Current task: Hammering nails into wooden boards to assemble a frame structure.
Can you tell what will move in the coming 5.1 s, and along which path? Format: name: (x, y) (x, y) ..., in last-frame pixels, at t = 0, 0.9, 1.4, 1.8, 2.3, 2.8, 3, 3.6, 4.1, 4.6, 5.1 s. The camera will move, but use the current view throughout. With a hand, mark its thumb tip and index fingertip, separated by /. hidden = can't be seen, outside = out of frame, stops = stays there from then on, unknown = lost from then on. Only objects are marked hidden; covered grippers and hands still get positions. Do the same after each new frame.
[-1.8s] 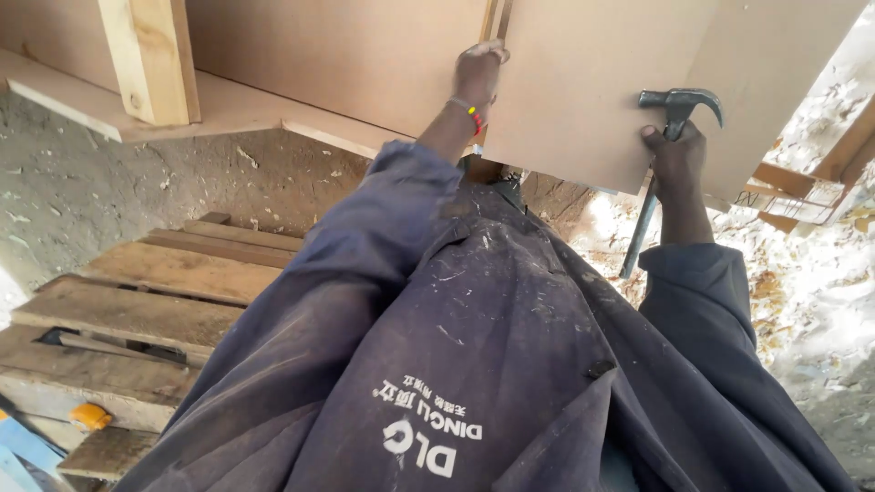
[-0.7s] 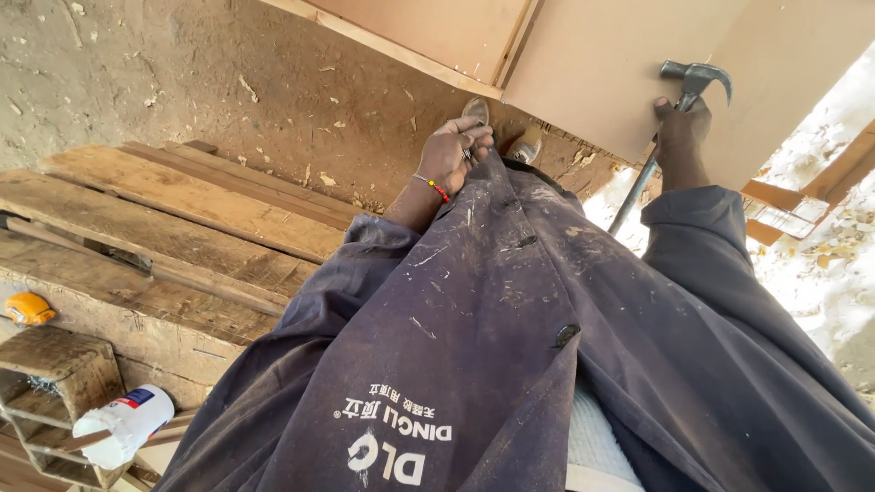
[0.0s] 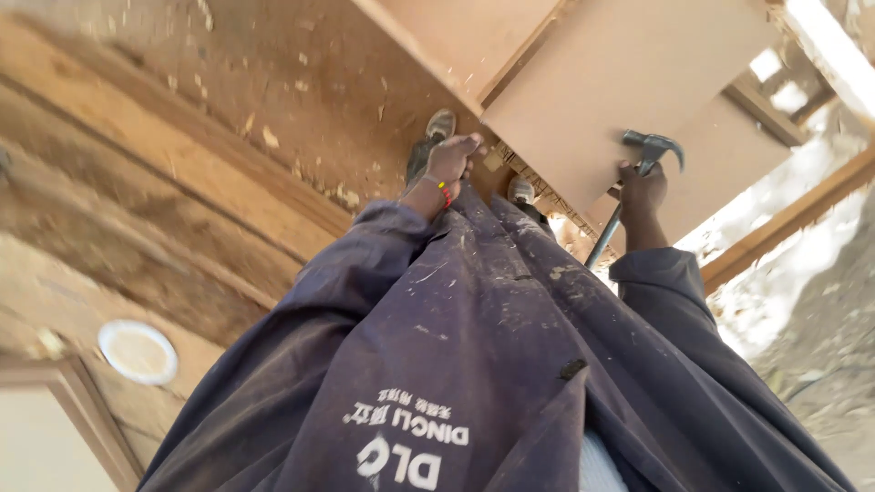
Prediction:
black claw hammer: (628, 191) (646, 186) (647, 200) (638, 204) (591, 263) (643, 260) (668, 271) (695, 265) (682, 265) (661, 250) (658, 243)
rectangular MDF panel: (622, 85) (614, 85) (615, 92) (610, 132) stops
small steel nail: hidden hidden hidden hidden hidden hidden (581, 226) (571, 188) stops
small bunch of nails: hidden hidden hidden (513, 181) (546, 246) (596, 253) hidden hidden hidden hidden hidden
left hand: (477, 135)/(478, 137) (530, 145)/(524, 143) (526, 150)/(521, 147) (510, 168)/(514, 153) (541, 234)/(545, 220) (619, 258)/(614, 258) (594, 233)/(593, 224) (572, 192)/(579, 186) stops
right hand: (622, 156)/(633, 160) (632, 159)/(642, 148) (636, 162)/(647, 157) (600, 176)/(605, 175) (555, 246)/(557, 240) (608, 243)/(614, 235) (636, 240)/(646, 223) (697, 300)/(690, 269) (690, 289)/(689, 247) (674, 276)/(674, 239) (672, 266)/(668, 230)

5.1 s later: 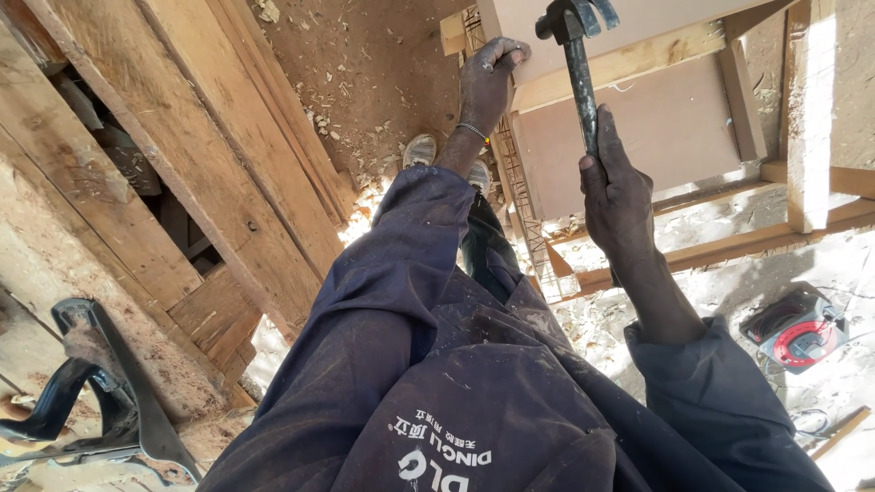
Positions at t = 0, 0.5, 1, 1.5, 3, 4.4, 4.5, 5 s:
black claw hammer: (588, 120) (571, 118) (600, 109) (626, 84) (594, 72) (597, 117) (584, 117) (603, 73)
rectangular MDF panel: (615, 16) (615, 16) (615, 16) (615, 16) (560, 37) outside stops
left hand: (517, 54)/(530, 53) (518, 53)/(527, 56) (520, 55)/(528, 48) (519, 65)/(512, 73) (520, 74)/(510, 70) (526, 83)/(523, 79) (525, 83)/(519, 82) (526, 81)/(520, 75)
right hand: (588, 156)/(607, 109) (575, 157)/(587, 106) (580, 145)/(609, 103) (598, 70)/(601, 69) (573, 53)/(579, 57) (590, 143)/(612, 98) (586, 151)/(599, 101) (602, 131)/(615, 75)

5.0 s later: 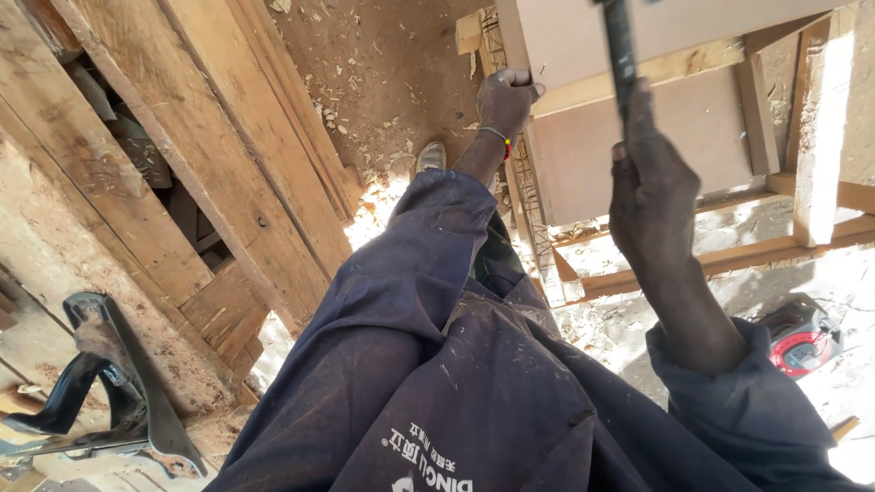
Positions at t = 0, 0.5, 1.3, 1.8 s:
black claw hammer: (628, 89) (645, 82) (581, 129) (604, 114)
left hand: (542, 87)/(536, 81) (541, 87)/(537, 82) (538, 92)/(523, 94) (518, 93)/(525, 102)
right hand: (623, 147)/(641, 93) (624, 151)/(635, 131) (586, 165)/(588, 113) (583, 153)/(606, 120)

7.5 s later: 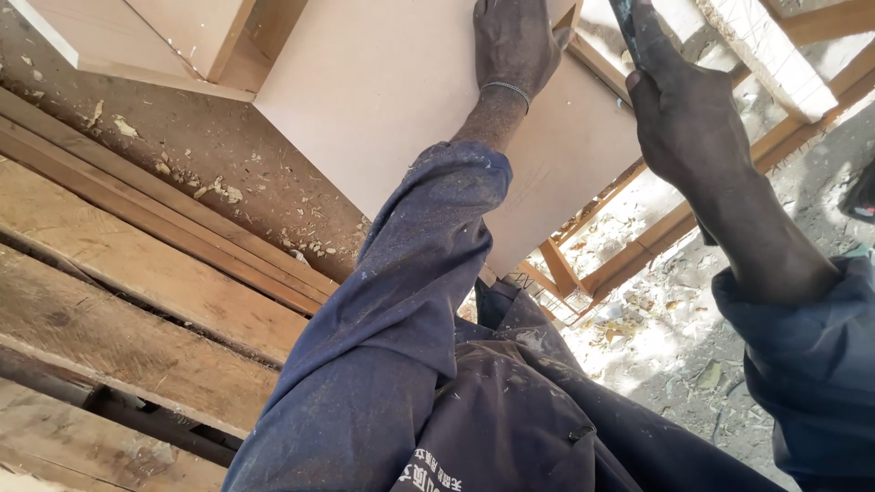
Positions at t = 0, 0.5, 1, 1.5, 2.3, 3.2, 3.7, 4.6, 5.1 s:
black claw hammer: (634, 41) outside outside (623, 11) (566, 26) (469, 6) outside outside outside
small bunch of nails: hidden hidden hidden hidden hidden hidden (449, 57) (486, 50) (484, 50)
right hand: (637, 71)/(645, 7) (653, 57)/outside (649, 69)/outside (623, 69)/outside (530, 79)/outside (451, 60)/outside (466, 37)/outside (494, 31)/outside (499, 30)/outside

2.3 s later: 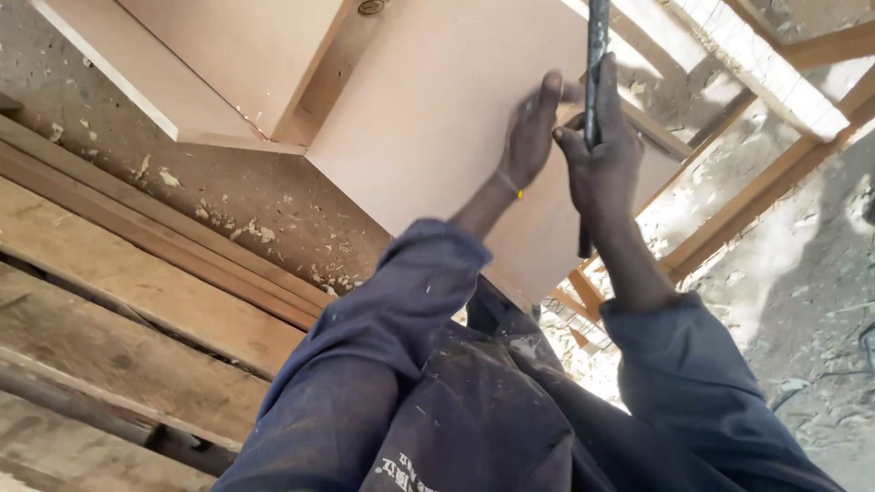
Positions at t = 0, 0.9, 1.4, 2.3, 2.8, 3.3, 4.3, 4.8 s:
black claw hammer: (596, 89) (510, 78) (525, 58) (550, 47) (552, 53) (571, 23) outside outside
small steel nail: hidden hidden hidden hidden hidden (528, 75) outside outside
small bunch of nails: hidden hidden (493, 120) (522, 110) (520, 110) hidden hidden hidden
left hand: (557, 78)/(581, 89) (459, 70)/(520, 117) (478, 67)/(539, 96) (533, 116)/(545, 102) (536, 123)/(547, 103) (522, 75)/(526, 78) outside outside
right hand: (564, 133)/(611, 67) (495, 122)/(531, 50) (508, 103)/(540, 27) (531, 95)/(567, 19) (534, 94)/(569, 22) (534, 60)/(592, 9) (564, 17)/outside outside

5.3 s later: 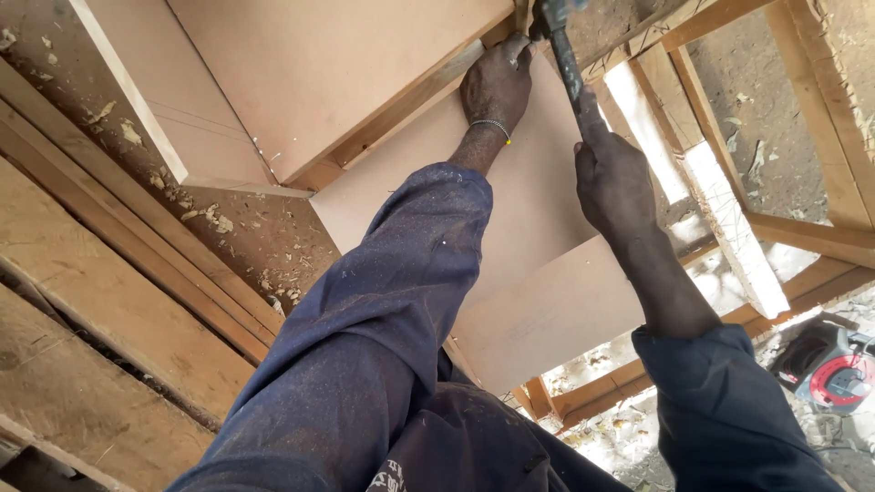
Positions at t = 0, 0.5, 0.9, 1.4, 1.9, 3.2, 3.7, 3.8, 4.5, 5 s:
black claw hammer: (580, 98) (555, 42) (576, 53) (600, 94) (570, 84) (566, 111) (508, 190) (487, 218) (391, 235) (396, 260)
left hand: (527, 49)/(532, 48) (501, 69)/(498, 60) (499, 71)/(500, 64) (499, 74)/(501, 63) (497, 76)/(502, 63) (501, 71)/(505, 65) (490, 204)/(515, 223) (478, 229)/(503, 247) (409, 284)/(410, 265) (331, 228)/(331, 226)
right hand: (584, 146)/(589, 88) (536, 73)/(551, 58) (564, 75)/(570, 66) (587, 153)/(605, 95) (579, 154)/(584, 96) (578, 162)/(577, 104) (496, 237)/(523, 185) (479, 260)/(501, 205) (395, 284)/(400, 228) (404, 298)/(405, 252)

